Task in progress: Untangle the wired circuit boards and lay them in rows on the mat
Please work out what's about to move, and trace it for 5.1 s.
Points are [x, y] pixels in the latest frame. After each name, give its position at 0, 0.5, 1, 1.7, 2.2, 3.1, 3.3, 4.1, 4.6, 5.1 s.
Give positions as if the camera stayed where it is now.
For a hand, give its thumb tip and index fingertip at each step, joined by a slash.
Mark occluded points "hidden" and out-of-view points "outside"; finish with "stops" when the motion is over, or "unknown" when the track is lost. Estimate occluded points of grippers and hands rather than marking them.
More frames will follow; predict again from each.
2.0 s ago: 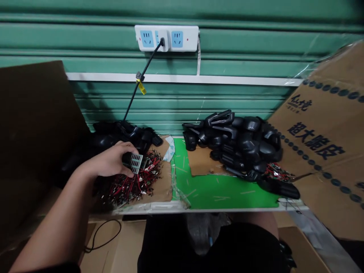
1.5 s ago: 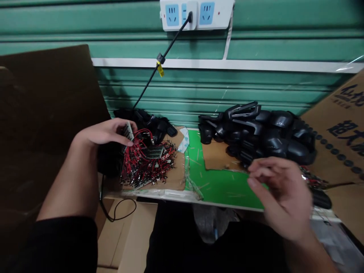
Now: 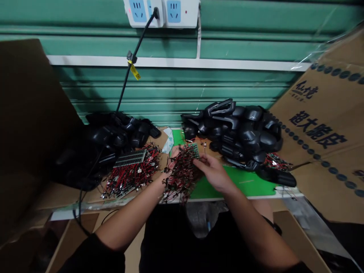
large circuit board panel with red and black wires: [183, 167] [201, 159] [196, 162] [194, 164] [192, 159] [186, 155] stops
right hand: [194, 160]/[193, 159] [200, 149]/[200, 149] [195, 151]/[201, 154] [193, 155]/[198, 156] [191, 150]/[189, 147] [201, 149]/[199, 150] [201, 151]/[199, 152] [194, 152]/[199, 153] stops

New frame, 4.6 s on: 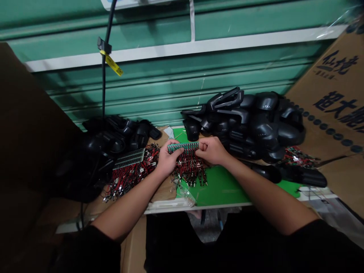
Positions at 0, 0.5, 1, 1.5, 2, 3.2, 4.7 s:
large circuit board panel with red and black wires: [187, 159] [187, 158] [186, 159] [186, 160] [186, 160] [189, 164] [192, 127]
left hand: [184, 149]/[179, 147] [184, 149]/[179, 147] [185, 150]/[179, 148] [185, 151]/[178, 149] [185, 150]/[177, 150] [187, 153]/[182, 149] [189, 153]/[188, 147]
right hand: [198, 152]/[204, 153] [197, 151]/[204, 152] [199, 153]/[204, 155] [197, 155]/[204, 156] [196, 154]/[203, 155] [202, 142]/[206, 144] [204, 137]/[200, 128]

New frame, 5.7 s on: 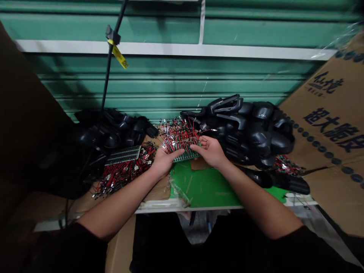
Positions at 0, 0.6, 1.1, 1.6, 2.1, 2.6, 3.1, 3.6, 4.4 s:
large circuit board panel with red and black wires: [182, 144] [173, 144] [168, 142] [169, 142] [169, 142] [172, 143] [171, 142] stops
small circuit board strip with red and black wires: hidden [194, 139] [196, 138] [196, 139] [198, 137] [197, 139] [200, 139] [206, 136] [203, 139]
left hand: [185, 150]/[184, 145] [183, 147]/[181, 145] [180, 143]/[177, 141] [182, 146]/[178, 144] [182, 147]/[177, 143] [185, 151]/[180, 145] [185, 150]/[179, 144] [183, 148]/[179, 144] [182, 146]/[178, 143]
right hand: [189, 147]/[195, 144] [190, 143]/[199, 145] [194, 141]/[200, 141] [193, 144]/[195, 138] [192, 144]/[196, 140] [190, 145]/[195, 140] [192, 144]/[195, 141] [195, 142]/[195, 140] [192, 145]/[196, 141]

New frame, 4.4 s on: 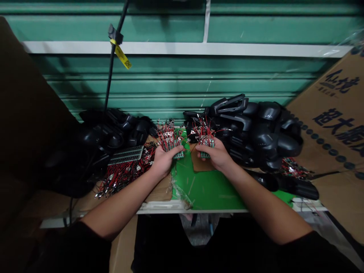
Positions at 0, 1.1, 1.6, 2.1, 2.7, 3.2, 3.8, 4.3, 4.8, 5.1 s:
large circuit board panel with red and black wires: [172, 142] [174, 142] [174, 142] [171, 142] [171, 141] [170, 141] [167, 140] [182, 148] [199, 170] [187, 201]
small circuit board strip with red and black wires: [206, 140] [204, 139] [204, 140] [208, 136] [211, 138] [210, 135] [220, 132] [243, 121] [234, 115] [209, 129]
left hand: [184, 146]/[181, 144] [185, 149]/[182, 145] [182, 144]/[182, 145] [182, 145]/[181, 144] [184, 146]/[181, 145] [182, 144]/[179, 145] [179, 143]/[176, 142] [188, 152]/[188, 149] [192, 182]/[198, 164] [195, 185]/[198, 185]
right hand: [195, 146]/[200, 142] [192, 150]/[196, 146] [192, 150]/[196, 146] [195, 146]/[198, 144] [199, 145]/[199, 142] [201, 142]/[206, 137] [214, 140]/[214, 140] [241, 126]/[234, 127] [225, 127]/[232, 122] [217, 131]/[219, 124]

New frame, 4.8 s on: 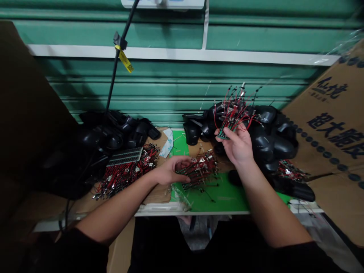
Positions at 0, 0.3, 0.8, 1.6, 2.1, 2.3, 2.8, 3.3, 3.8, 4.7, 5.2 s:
large circuit board panel with red and black wires: [198, 171] [186, 202] [183, 206] [181, 202] stops
small circuit board strip with red and black wires: [231, 118] [207, 131] [210, 138] [212, 166] [204, 156] [202, 160] [203, 156] [213, 142] [216, 140] [211, 143] [212, 144]
small circuit board strip with red and black wires: hidden hidden hidden hidden hidden hidden hidden [196, 158] [188, 155] [187, 155] [190, 158]
left hand: [191, 183]/[197, 165] [194, 186]/[197, 187] [195, 194]/[199, 188] [198, 181]/[198, 178] [206, 153]/[205, 161] [202, 156]/[198, 164] [198, 154]/[198, 160] [194, 151]/[194, 152] [185, 146]/[184, 149] [189, 147]/[189, 147] [196, 152]/[194, 151]
right hand: [224, 129]/[230, 125] [215, 133]/[218, 126] [219, 129]/[218, 128] [205, 152]/[203, 153] [201, 148]/[199, 147] [199, 152]/[198, 151] [201, 150]/[200, 147] [213, 135]/[212, 138] [215, 134]/[215, 139] [203, 143]/[209, 141] [204, 144]/[214, 141]

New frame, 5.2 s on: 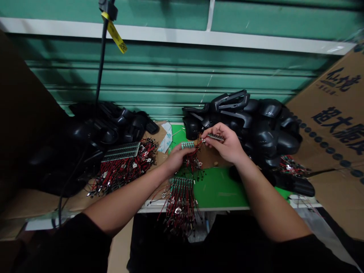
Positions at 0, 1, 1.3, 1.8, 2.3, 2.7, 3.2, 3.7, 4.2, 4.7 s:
small circuit board strip with red and black wires: [214, 139] [208, 142] [212, 139] [214, 136] [215, 141] [230, 128] [214, 154] [210, 185] stops
small circuit board strip with red and black wires: [190, 153] [190, 152] [192, 152] [190, 149] [190, 149] [185, 151] [183, 143] [192, 147] stops
left hand: [196, 148]/[194, 146] [195, 152]/[192, 146] [196, 153]/[192, 139] [199, 151]/[197, 150] [189, 140]/[190, 144] [187, 143]/[184, 143] [193, 147]/[184, 136] [192, 144]/[195, 140] [194, 145]/[197, 147] [192, 143]/[192, 147]
right hand: [206, 139]/[216, 136] [200, 145]/[208, 141] [203, 139]/[212, 137] [205, 137]/[206, 133] [206, 143]/[208, 142] [223, 121]/[226, 120] [211, 144]/[210, 141] [202, 141]/[201, 137] [195, 143]/[193, 140] [197, 141]/[193, 138]

